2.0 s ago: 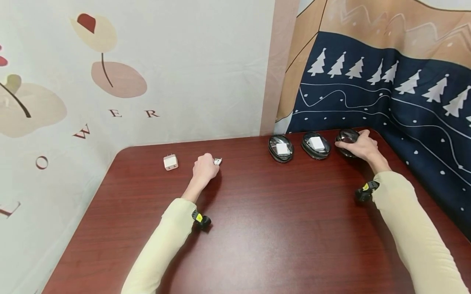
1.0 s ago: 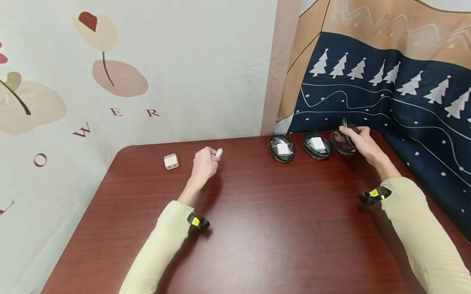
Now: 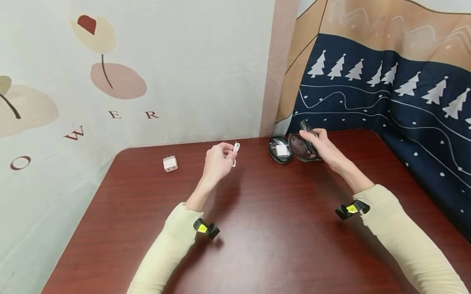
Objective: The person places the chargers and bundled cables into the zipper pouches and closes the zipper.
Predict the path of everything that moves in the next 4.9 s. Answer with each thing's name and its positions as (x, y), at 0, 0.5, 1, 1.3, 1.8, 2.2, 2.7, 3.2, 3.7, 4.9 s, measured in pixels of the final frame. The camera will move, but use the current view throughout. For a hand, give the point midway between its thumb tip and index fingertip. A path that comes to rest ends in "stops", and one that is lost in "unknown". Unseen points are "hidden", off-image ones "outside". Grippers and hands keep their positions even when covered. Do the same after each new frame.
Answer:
bundled white cable: (235, 153) (249, 152) (259, 155) (261, 157) (264, 165) (266, 163) (272, 162) (277, 161) (282, 164) (287, 165)
clear zipper pouch with black trim: (304, 145) (282, 152) (271, 158) (268, 159) (264, 161) (267, 159) (268, 157) (273, 157) (278, 162) (283, 164)
left hand: (229, 151) (242, 150) (253, 154) (255, 154) (255, 159) (256, 155) (245, 150) (221, 150) (197, 152) (165, 162)
right hand: (302, 131) (278, 140) (267, 144) (263, 144) (259, 144) (262, 145) (267, 142) (272, 144) (275, 147) (281, 149)

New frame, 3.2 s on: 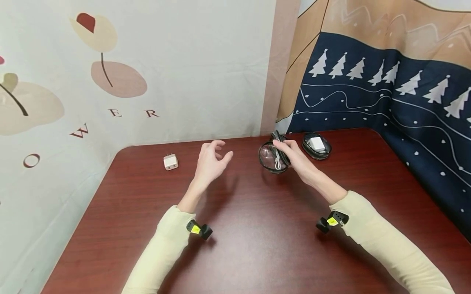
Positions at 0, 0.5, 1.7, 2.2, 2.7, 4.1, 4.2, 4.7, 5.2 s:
bundled white cable: (277, 160) (282, 163) (287, 164) (284, 164) (277, 162) (261, 167) stops
white cube charger: (171, 163) (171, 163) (171, 161) (176, 163) (190, 158) (247, 163) (249, 163) (252, 165) (253, 165)
clear zipper pouch with black trim: (274, 156) (279, 161) (284, 163) (280, 161) (274, 159) (260, 164) stops
left hand: (222, 149) (198, 150) (165, 160) (169, 162) (184, 157) (242, 162) (244, 162) (248, 165) (248, 163)
right hand: (272, 143) (276, 146) (281, 148) (277, 147) (270, 144) (253, 149) stops

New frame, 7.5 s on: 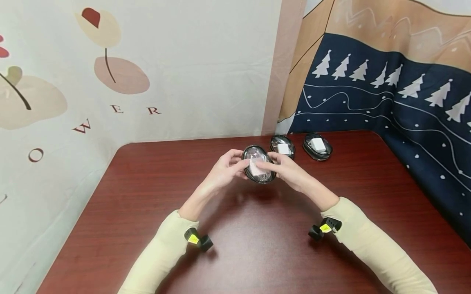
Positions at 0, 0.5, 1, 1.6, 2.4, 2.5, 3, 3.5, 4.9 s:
bundled white cable: hidden (267, 177) hidden hidden hidden hidden hidden hidden (269, 166)
left hand: (242, 159) (246, 164) (243, 161) (247, 158) (249, 162) (248, 160) (242, 163) (241, 162) (234, 165)
right hand: (253, 161) (252, 172) (251, 168) (250, 171) (250, 171) (250, 171) (248, 171) (248, 169) (253, 160)

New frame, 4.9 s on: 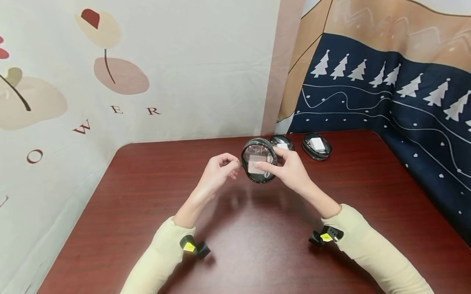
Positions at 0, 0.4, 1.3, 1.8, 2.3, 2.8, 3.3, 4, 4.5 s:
bundled white cable: (268, 166) (267, 169) (267, 177) hidden hidden hidden hidden hidden hidden
white cube charger: (256, 164) (257, 164) (258, 171) (260, 166) (258, 161) (255, 159) (255, 156) (257, 150) (255, 150)
clear zipper pouch with black trim: (259, 161) (261, 161) (262, 171) (264, 166) (262, 161) (261, 160) (260, 158) (262, 151) (262, 151)
left hand: (233, 165) (235, 164) (237, 167) (235, 171) (239, 179) (243, 182) (249, 180) (252, 169) (238, 151)
right hand: (252, 160) (254, 158) (255, 168) (258, 163) (257, 157) (254, 155) (253, 153) (256, 148) (254, 146)

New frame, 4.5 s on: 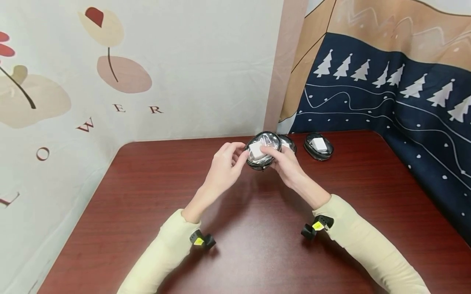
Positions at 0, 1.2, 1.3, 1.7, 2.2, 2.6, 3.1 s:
white cube charger: (257, 149) (250, 142) (250, 143) (251, 147) (251, 152) (250, 156) (249, 157)
clear zipper pouch with black trim: (263, 150) (253, 142) (253, 142) (253, 145) (253, 152) (251, 155) (251, 156)
left hand: (240, 151) (234, 142) (234, 143) (237, 148) (239, 156) (238, 160) (238, 162)
right hand: (256, 146) (257, 134) (257, 136) (254, 139) (253, 145) (253, 149) (254, 152)

